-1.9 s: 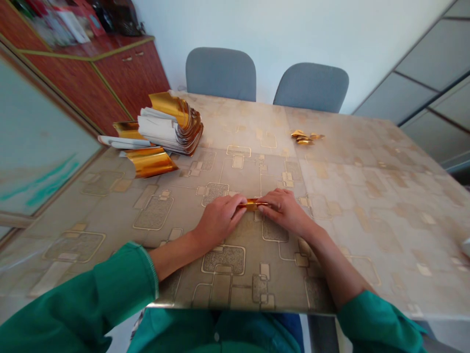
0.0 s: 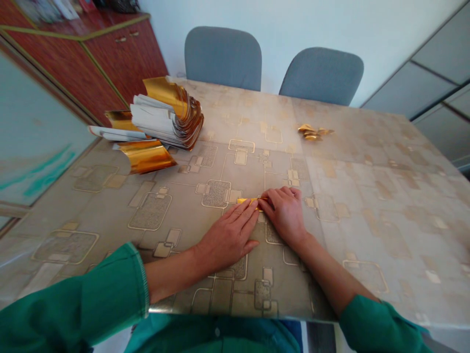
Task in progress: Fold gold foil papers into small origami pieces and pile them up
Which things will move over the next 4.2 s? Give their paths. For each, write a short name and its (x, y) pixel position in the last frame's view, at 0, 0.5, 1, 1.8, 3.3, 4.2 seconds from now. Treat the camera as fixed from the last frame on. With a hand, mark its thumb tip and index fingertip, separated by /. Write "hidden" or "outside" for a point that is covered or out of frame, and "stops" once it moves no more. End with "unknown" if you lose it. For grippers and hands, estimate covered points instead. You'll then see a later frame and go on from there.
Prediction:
left hand: (258, 241)/(260, 212) (257, 242)/(259, 213) (256, 244)/(258, 212) (246, 238)/(250, 212) (242, 218)/(245, 221) (249, 229)/(249, 215)
right hand: (261, 196)/(265, 202) (264, 197)/(263, 194) (255, 231)/(254, 203) (254, 234)/(250, 207) (266, 223)/(264, 214) (263, 229)/(260, 217)

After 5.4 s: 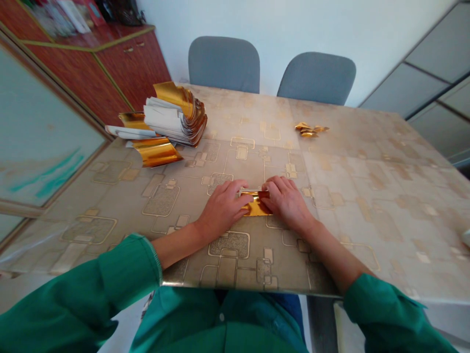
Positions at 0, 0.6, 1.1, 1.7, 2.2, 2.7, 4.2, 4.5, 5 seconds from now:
left hand: (248, 207)/(250, 202) (250, 211)/(247, 209) (245, 205)/(240, 204) (243, 206)/(236, 206) (255, 211)/(255, 208) (258, 232)/(261, 209) (248, 230)/(250, 209) stops
right hand: (264, 194)/(263, 193) (265, 210)/(264, 209) (262, 203)/(266, 206) (262, 201)/(267, 205) (261, 201)/(269, 203) (265, 199)/(274, 204) (262, 218)/(258, 205) (267, 218)/(260, 205) (274, 203)/(271, 201)

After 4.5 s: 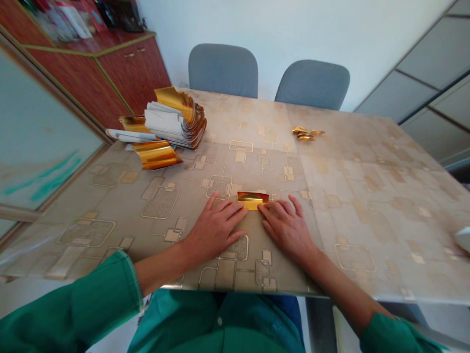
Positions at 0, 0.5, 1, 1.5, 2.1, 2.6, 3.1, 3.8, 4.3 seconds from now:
gold foil paper sheet with white backing: (253, 201) (253, 201) (251, 201) (252, 200) (254, 212) (254, 212) (253, 211) (251, 200) (252, 202)
left hand: (245, 231)/(249, 211) (244, 232)/(248, 212) (242, 229)/(246, 212) (248, 218)/(250, 195) (238, 218)/(246, 205) (238, 231)/(241, 220) (239, 227)/(241, 219) (238, 207)/(247, 201) (236, 207)/(247, 202)
right hand: (265, 220)/(259, 207) (273, 205)/(269, 203) (259, 199)/(259, 201) (262, 201)/(261, 203) (261, 235)/(254, 224) (262, 241)/(255, 227) (269, 216)/(257, 215) (264, 207)/(258, 202) (272, 207)/(260, 207)

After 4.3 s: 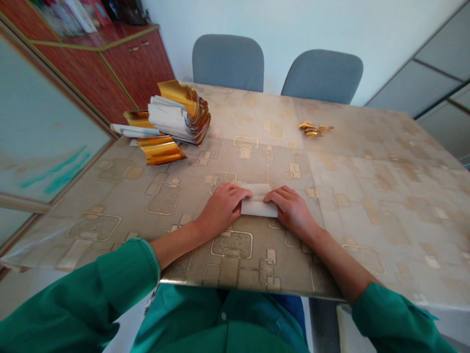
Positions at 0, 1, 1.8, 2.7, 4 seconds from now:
right hand: (277, 206)/(265, 205) (268, 207)/(264, 207) (276, 215)/(260, 207) (275, 217)/(258, 204) (292, 208)/(267, 203)

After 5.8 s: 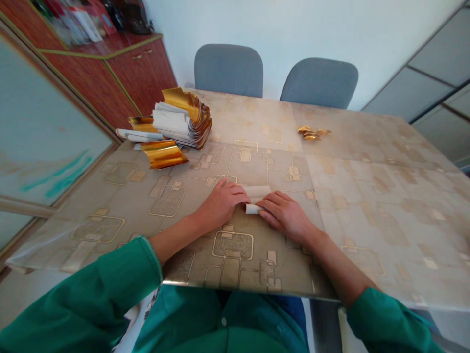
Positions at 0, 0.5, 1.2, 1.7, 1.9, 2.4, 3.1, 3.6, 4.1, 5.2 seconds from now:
gold foil paper sheet with white backing: (256, 200) (257, 205) (258, 208) (258, 210) (257, 210) (260, 210) (258, 210) stops
left hand: (234, 201)/(250, 205) (242, 209)/(250, 209) (249, 205)/(254, 198) (250, 205)/(257, 199) (255, 208)/(254, 208) (251, 213)/(256, 210) (249, 212)/(256, 207) (249, 221)/(256, 210) (245, 223)/(254, 211) (245, 223)/(254, 210)
right hand: (259, 213)/(256, 210) (262, 211)/(258, 210) (260, 195)/(258, 192) (261, 203)/(260, 202) (260, 210)/(258, 206) (271, 210)/(265, 201) (266, 209)/(262, 198) (263, 213)/(259, 202) stops

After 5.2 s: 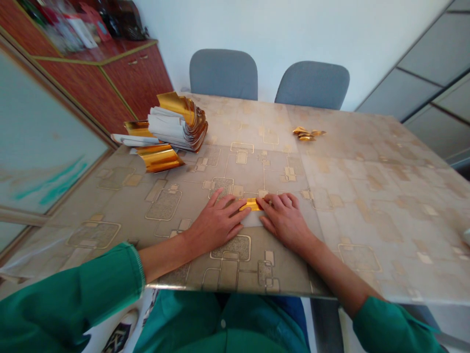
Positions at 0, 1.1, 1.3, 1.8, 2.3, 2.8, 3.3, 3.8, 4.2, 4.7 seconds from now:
gold foil paper sheet with white backing: (252, 211) (253, 211) (253, 211) (253, 211) (253, 211) (260, 218) (258, 207) (259, 210) stops
left hand: (242, 224)/(251, 211) (240, 222)/(250, 209) (240, 222)/(250, 209) (240, 223)/(251, 210) (240, 223)/(251, 210) (244, 239)/(256, 230) (257, 232)/(264, 228) (254, 228)/(257, 231) (255, 220)/(255, 225) (258, 220)/(254, 222)
right hand: (261, 216)/(258, 200) (262, 216)/(260, 200) (262, 216)/(260, 200) (262, 216)/(260, 200) (262, 215)/(260, 200) (262, 209)/(250, 205) (267, 219)/(257, 219) (259, 229)/(259, 225) (259, 232)/(259, 227) (264, 226)/(263, 227)

